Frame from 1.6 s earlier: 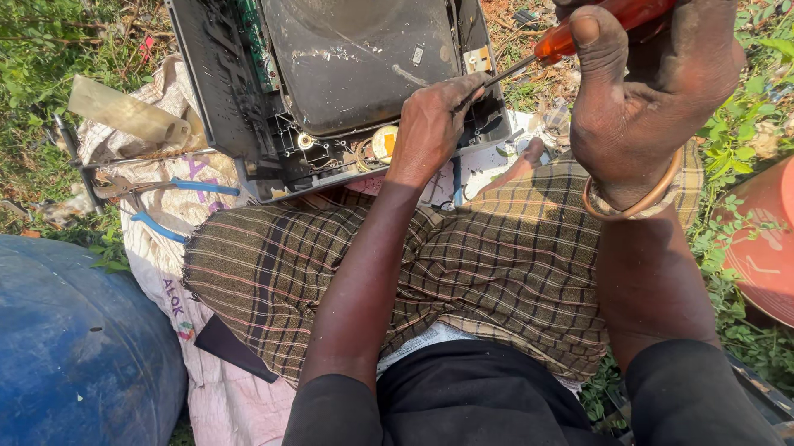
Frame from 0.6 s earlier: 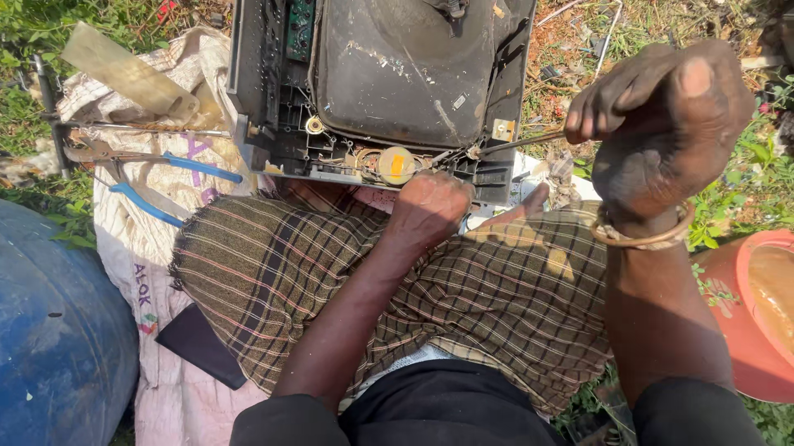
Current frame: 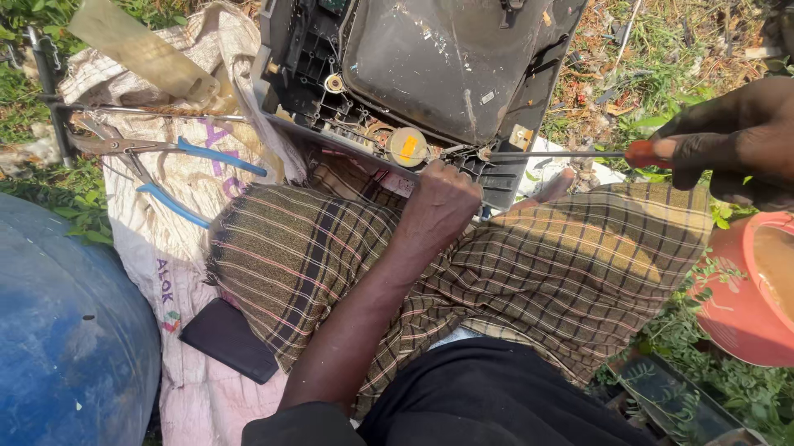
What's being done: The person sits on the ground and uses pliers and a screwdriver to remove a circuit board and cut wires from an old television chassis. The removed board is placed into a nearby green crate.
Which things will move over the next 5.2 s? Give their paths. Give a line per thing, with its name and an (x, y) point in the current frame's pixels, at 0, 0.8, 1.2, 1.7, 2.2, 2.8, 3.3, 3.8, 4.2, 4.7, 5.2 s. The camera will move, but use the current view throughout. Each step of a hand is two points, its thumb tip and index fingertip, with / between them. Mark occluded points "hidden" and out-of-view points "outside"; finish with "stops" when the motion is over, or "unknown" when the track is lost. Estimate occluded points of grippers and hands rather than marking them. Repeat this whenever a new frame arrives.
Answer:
long screwdriver with red-orange handle: (627, 155) (633, 145) (608, 165) (635, 169) (632, 172) (640, 163) (627, 155) (629, 167) (652, 163) (651, 161) (658, 163)
open black television chassis with picture tube: (424, 74) (422, 82) (420, 88) (429, 87) (430, 85) (424, 91) (423, 93) (422, 92) (422, 97) (424, 95) (423, 90)
left hand: (462, 188)/(456, 201) (469, 192)/(461, 200) (470, 188)/(462, 200) (475, 194)/(466, 203) (474, 195)/(464, 206) (476, 199)/(467, 206) (476, 198)/(467, 207) (475, 196)/(468, 203) stops
right hand: (654, 153)/(654, 148) (661, 160)/(658, 127) (639, 175)/(625, 152) (661, 179)/(666, 166) (662, 173)/(674, 154) (698, 196)/(640, 158) (670, 196)/(655, 158) (668, 188)/(636, 157) (671, 194)/(673, 169) (700, 189)/(678, 141) (700, 167)/(687, 128)

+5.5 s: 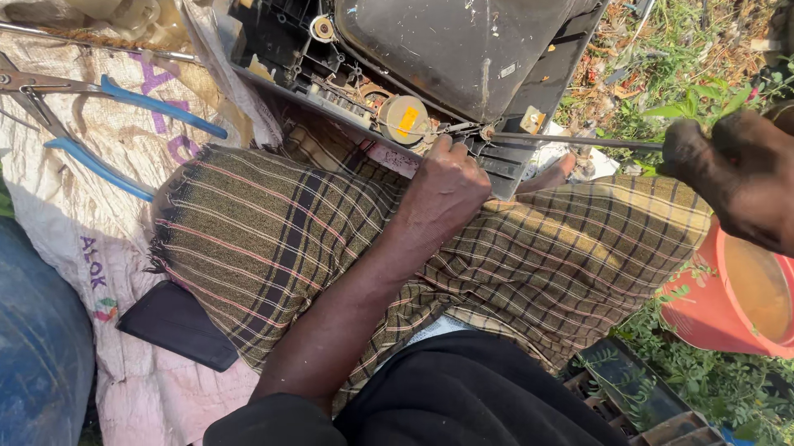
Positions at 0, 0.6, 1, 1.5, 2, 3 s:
long screwdriver with red-orange handle: (653, 146) (655, 168) (648, 151) (648, 149) (659, 149) (642, 152)
open black television chassis with picture tube: (419, 56) (431, 32) (428, 52) (425, 46) (422, 35) (421, 47)
right hand: (656, 154)/(684, 150) (677, 185)/(681, 155) (689, 171)/(669, 141) (704, 179)/(679, 136) (696, 161)/(694, 108) (681, 176)/(669, 137)

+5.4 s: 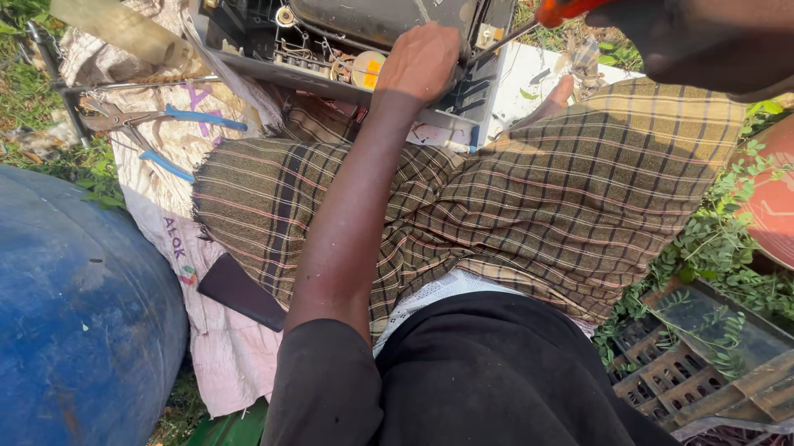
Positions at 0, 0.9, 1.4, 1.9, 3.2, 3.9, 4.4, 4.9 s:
long screwdriver with red-orange handle: hidden (541, 9) (536, 9) (528, 2) outside outside outside hidden
left hand: (444, 51)/(444, 50) (443, 61)/(438, 62) (441, 65)/(430, 65) (441, 65)/(425, 65) outside/(189, 10) outside outside outside

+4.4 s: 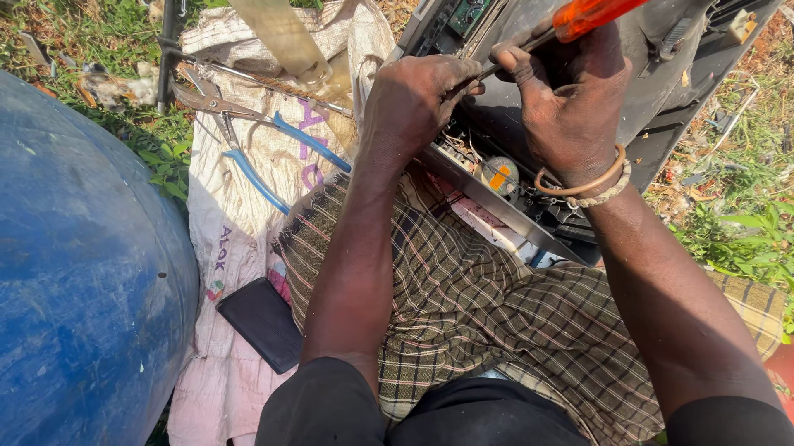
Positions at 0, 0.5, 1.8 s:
long screwdriver with red-orange handle: (558, 30) hidden (499, 14)
left hand: (477, 86)/(477, 72) (472, 87)/(469, 72) (448, 94)/(448, 77)

